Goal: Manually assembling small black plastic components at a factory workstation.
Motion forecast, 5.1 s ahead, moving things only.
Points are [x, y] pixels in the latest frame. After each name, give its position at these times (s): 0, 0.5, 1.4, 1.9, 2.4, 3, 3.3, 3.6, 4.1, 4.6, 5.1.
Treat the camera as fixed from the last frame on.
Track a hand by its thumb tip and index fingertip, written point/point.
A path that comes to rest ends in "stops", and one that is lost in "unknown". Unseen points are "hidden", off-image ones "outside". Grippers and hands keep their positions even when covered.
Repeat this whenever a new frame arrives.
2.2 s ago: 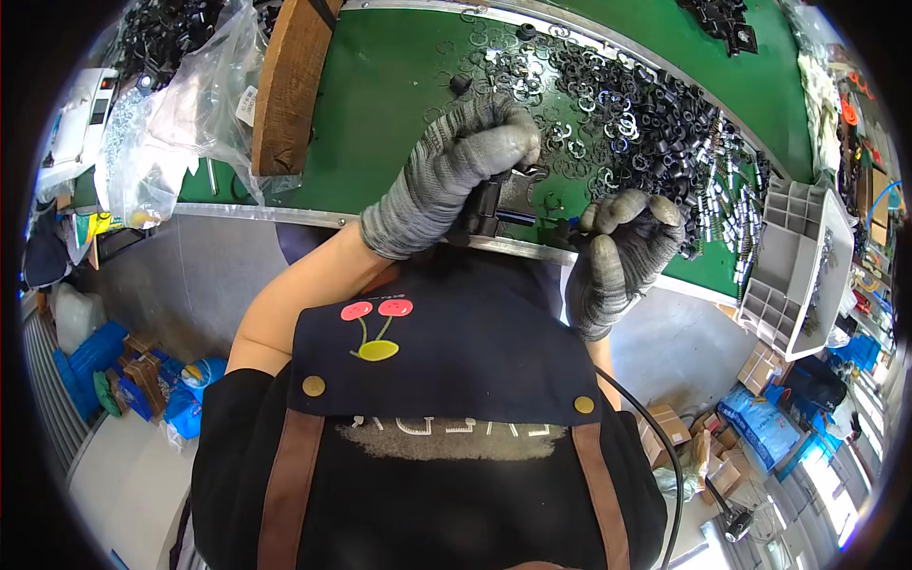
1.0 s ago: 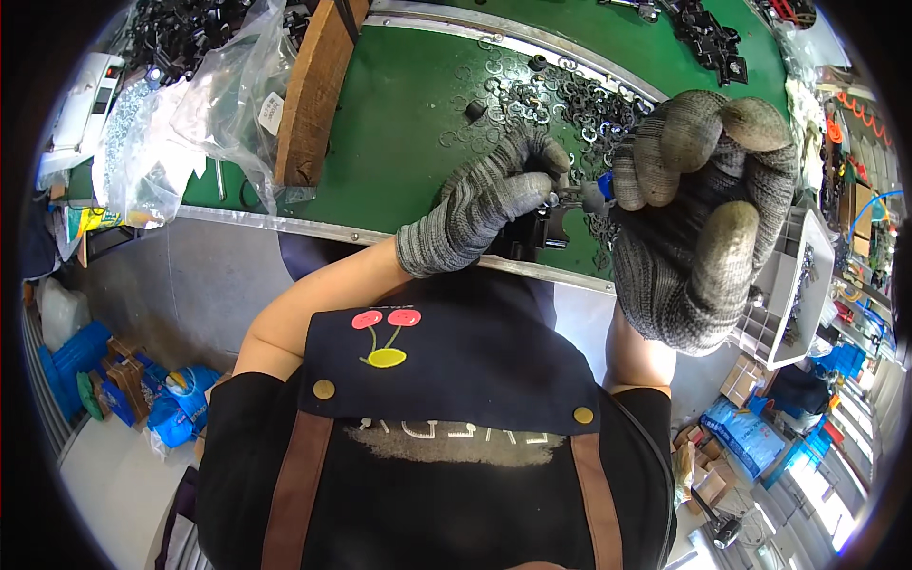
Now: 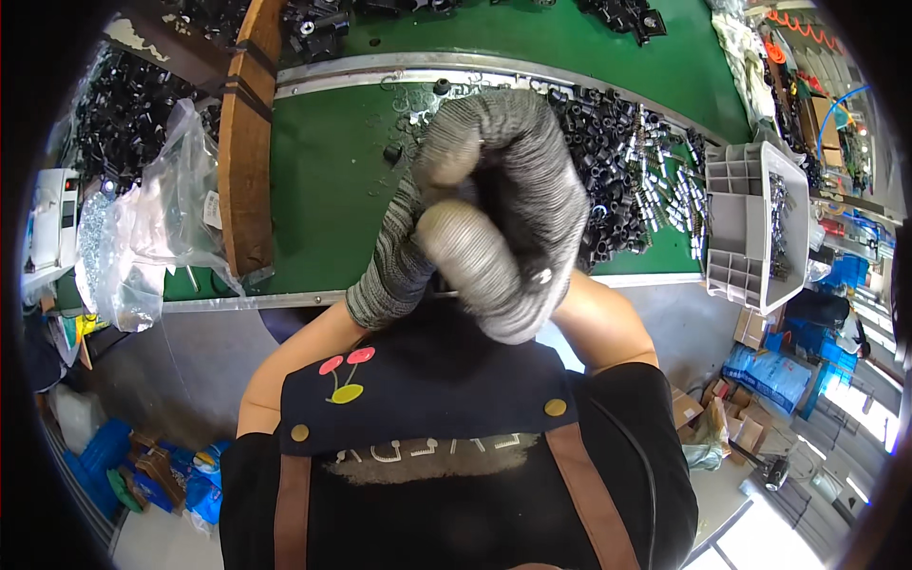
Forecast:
black latch housing: [459, 259] [455, 259] [448, 264] [461, 264] [470, 234] hidden hidden hidden hidden hidden hidden
black latch housing: hidden hidden hidden hidden hidden hidden [425, 4] [391, 82] [366, 229] [351, 248] [438, 250]
black and blue clip insertion tool: hidden hidden [495, 236] [480, 260] [510, 255] [532, 251] [691, 181] [691, 164] [578, 242] [560, 254] [491, 253]
left hand: [458, 191]/[455, 154] [442, 213]/[465, 188] [450, 230]/[467, 192] [467, 247]/[478, 194] [490, 209]/[484, 164] outside outside [338, 54]/[411, 37] [258, 194]/[374, 134] [259, 204]/[385, 174] [491, 273]/[474, 215]
right hand: [411, 228]/[412, 157] [573, 94]/[576, 87] [446, 253]/[450, 202] [487, 262]/[549, 205] [492, 208]/[495, 171] [533, 213]/[538, 192] [686, 171]/[691, 168] [671, 155]/[677, 153] [574, 159]/[568, 145] [598, 160]/[579, 147] [458, 242]/[456, 188]

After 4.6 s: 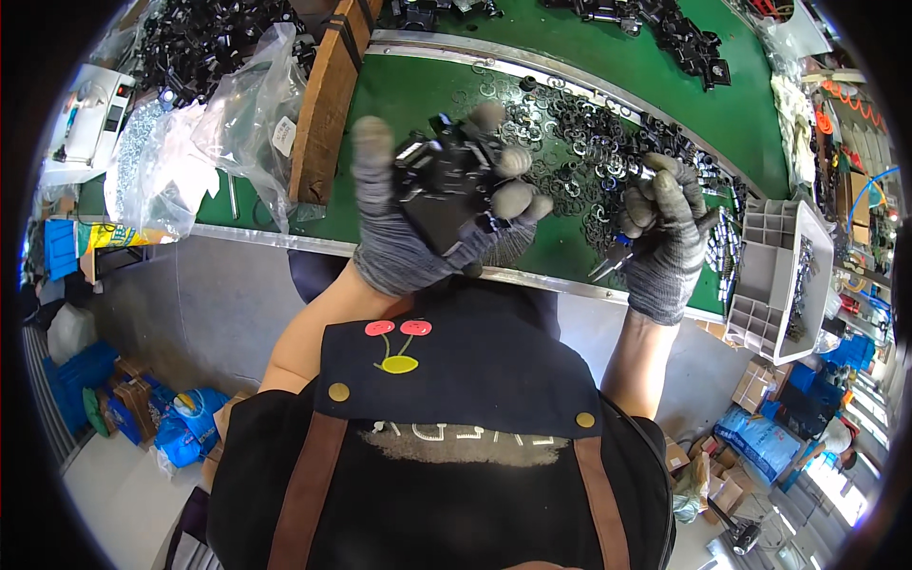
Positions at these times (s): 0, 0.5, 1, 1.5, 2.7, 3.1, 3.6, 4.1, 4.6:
black latch housing: [447, 185] [512, 219] [514, 224] [514, 226] [525, 240] [522, 236] [518, 232] [529, 239] [526, 229]
black and blue clip insertion tool: [621, 248] [567, 229] [599, 226] [587, 220] [545, 200] [572, 187] [582, 182] [581, 190] [579, 207]
silver metal pin: [646, 174] hidden hidden hidden hidden hidden [518, 213] hidden hidden
left hand: [367, 118]/[497, 127] [558, 251]/[551, 195] [522, 170]/[532, 175] [526, 180]/[534, 183] [542, 204]/[555, 175] [536, 148]/[535, 103] [514, 186]/[532, 166] [552, 219]/[555, 170] [526, 212]/[538, 149]
right hand: [671, 171]/[655, 157] [538, 212]/[548, 162] [619, 251]/[688, 229] [602, 237]/[664, 230] [681, 230]/[635, 120] [507, 204]/[546, 121] [588, 169]/[580, 152] [553, 230]/[544, 190] [614, 218]/[734, 134]

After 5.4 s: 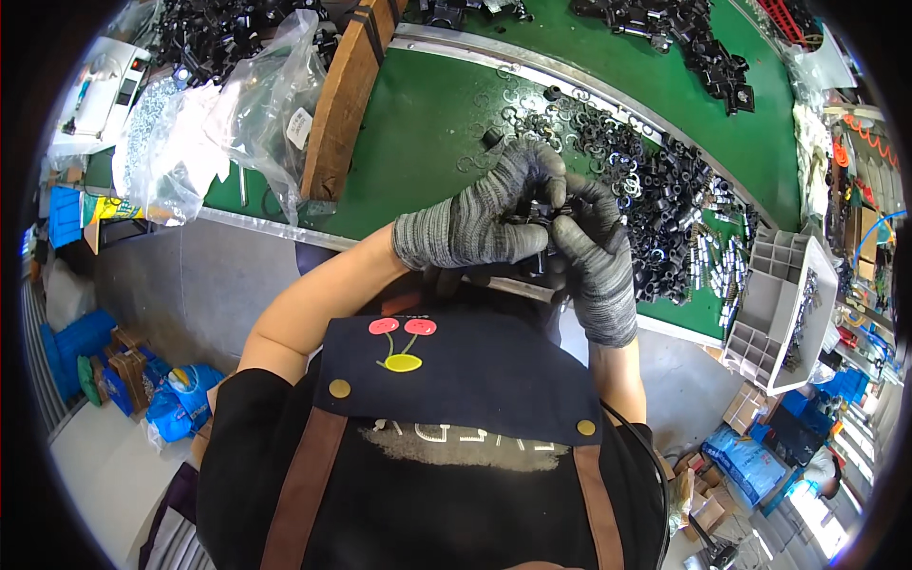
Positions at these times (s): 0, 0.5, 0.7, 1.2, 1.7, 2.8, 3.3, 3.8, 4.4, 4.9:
black latch housing: [539, 239] [558, 90] hidden hidden hidden hidden hidden hidden hidden hidden
black latch housing: hidden hidden hidden [626, 42] [605, 87] [521, 244] [519, 255] [528, 257] [523, 269] [525, 267]
black and blue clip insertion tool: [593, 241] [590, 241] [615, 275] [701, 274] [748, 274] [588, 262] [610, 227] [608, 228] [579, 272] [588, 277]
left hand: [547, 241]/[561, 174] [543, 21]/[560, 36] outside [643, 32]/[647, 24] [570, 71]/[597, 51] [508, 171]/[561, 201] [537, 205]/[542, 216] [545, 195]/[552, 223] [554, 263]/[571, 216] [532, 251]/[557, 222]
right hand: [561, 220]/[562, 184] [609, 167]/[611, 141] [634, 207]/[633, 174] [697, 261]/[701, 251] [729, 256]/[737, 249] [561, 247]/[560, 171] [622, 246]/[693, 206] [619, 248]/[681, 203] [527, 252]/[540, 227] [528, 272]/[551, 218]

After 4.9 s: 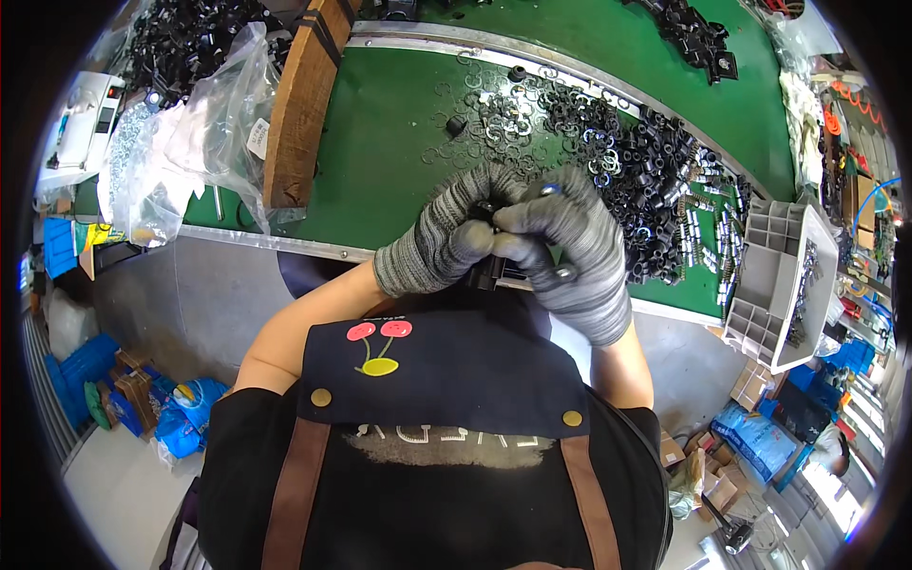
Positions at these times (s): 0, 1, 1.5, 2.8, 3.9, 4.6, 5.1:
black latch housing: [489, 256] [480, 238] [498, 245] hidden [488, 252] [479, 249] hidden
black and blue clip insertion tool: [559, 262] [570, 199] [546, 211] hidden [576, 245] [551, 246] hidden
silver metal pin: hidden [470, 208] [507, 214] hidden hidden hidden hidden
left hand: [490, 239]/[524, 204] [460, 158]/[505, 189] [502, 183]/[526, 184] [501, 207]/[515, 170] [490, 234]/[512, 187] [503, 240]/[500, 201] outside
right hand: [493, 262]/[511, 201] [583, 214]/[648, 162] [742, 283]/[738, 90] [469, 324]/[509, 232] [577, 238]/[659, 131] [588, 208]/[637, 162] [521, 216]/[525, 176]

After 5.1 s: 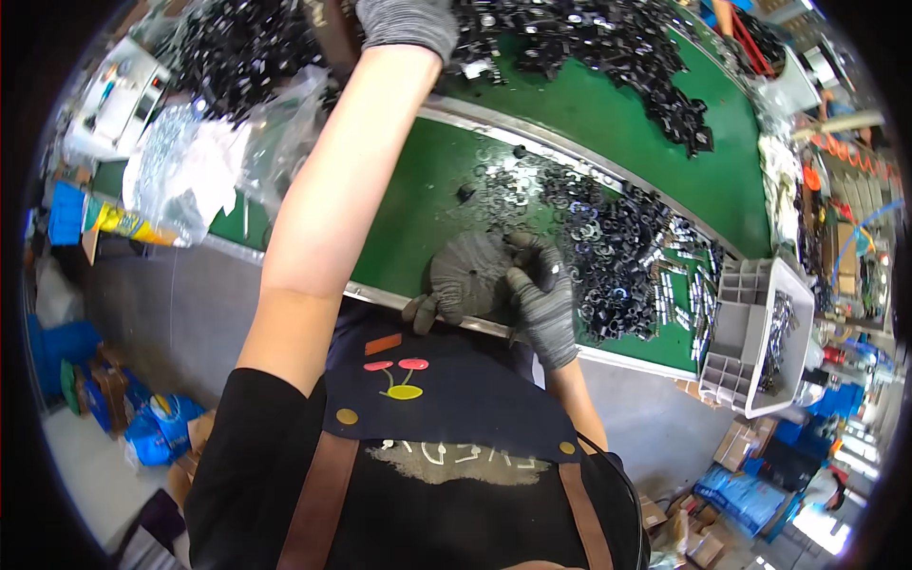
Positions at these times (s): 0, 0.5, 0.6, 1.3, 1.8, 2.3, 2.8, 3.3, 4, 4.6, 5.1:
black latch housing: hidden [544, 82] [545, 100] [487, 266] [479, 285] [472, 285] [481, 281] stops
black and blue clip insertion tool: hidden hidden hidden [588, 296] [570, 300] [582, 252] [586, 252] [568, 268] [571, 259] [563, 267] [563, 280]
silver metal pin: hidden hidden hidden [545, 269] [492, 284] hidden hidden hidden hidden hidden hidden
left hand: outside [566, 93]/[568, 57] [561, 107]/[561, 68] [510, 308]/[516, 242] [502, 318]/[514, 259] [479, 248]/[496, 237] [483, 235]/[503, 235] [482, 238]/[499, 235] stops
right hand: [512, 271]/[517, 238] [678, 285]/[685, 278] [695, 295]/[702, 291] [554, 275]/[555, 257] [525, 309]/[542, 218] [592, 262]/[652, 216] [617, 265]/[662, 225] [601, 275]/[644, 261] [588, 265]/[624, 218] [596, 282]/[628, 233] [601, 291]/[643, 261]

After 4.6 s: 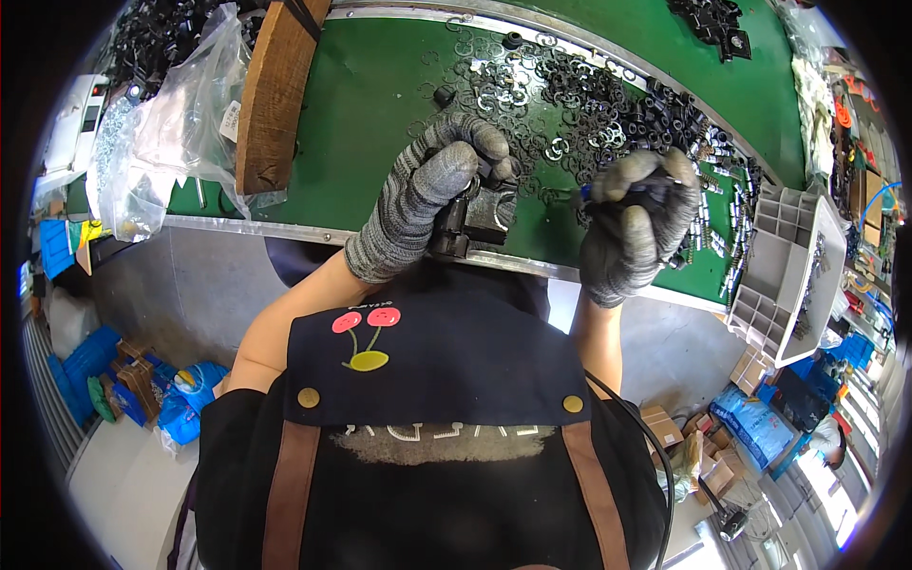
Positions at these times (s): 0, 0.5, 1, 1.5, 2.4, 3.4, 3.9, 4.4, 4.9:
black latch housing: [476, 218] [477, 221] [473, 220] [474, 220] [488, 237] [485, 229] [481, 229] [473, 232] [488, 228]
black and blue clip insertion tool: [589, 195] [587, 209] [607, 180] [603, 181] [470, 212] [693, 158] [725, 154] [684, 186] [551, 227]
left hand: [464, 154]/[496, 149] [462, 158]/[497, 152] [459, 157]/[495, 151] [463, 160]/[497, 153] [508, 184]/[525, 142] [507, 189]/[514, 128] [469, 175]/[505, 137] [451, 165]/[511, 151] [490, 197]/[501, 183]
right hand: [635, 220]/[677, 155] [640, 230]/[692, 192] [656, 186]/[713, 182] [643, 181]/[701, 195] [775, 314]/[672, 11] [532, 121]/[550, 60] [701, 125]/[705, 105] [626, 146]/[639, 132] [501, 186]/[512, 169]

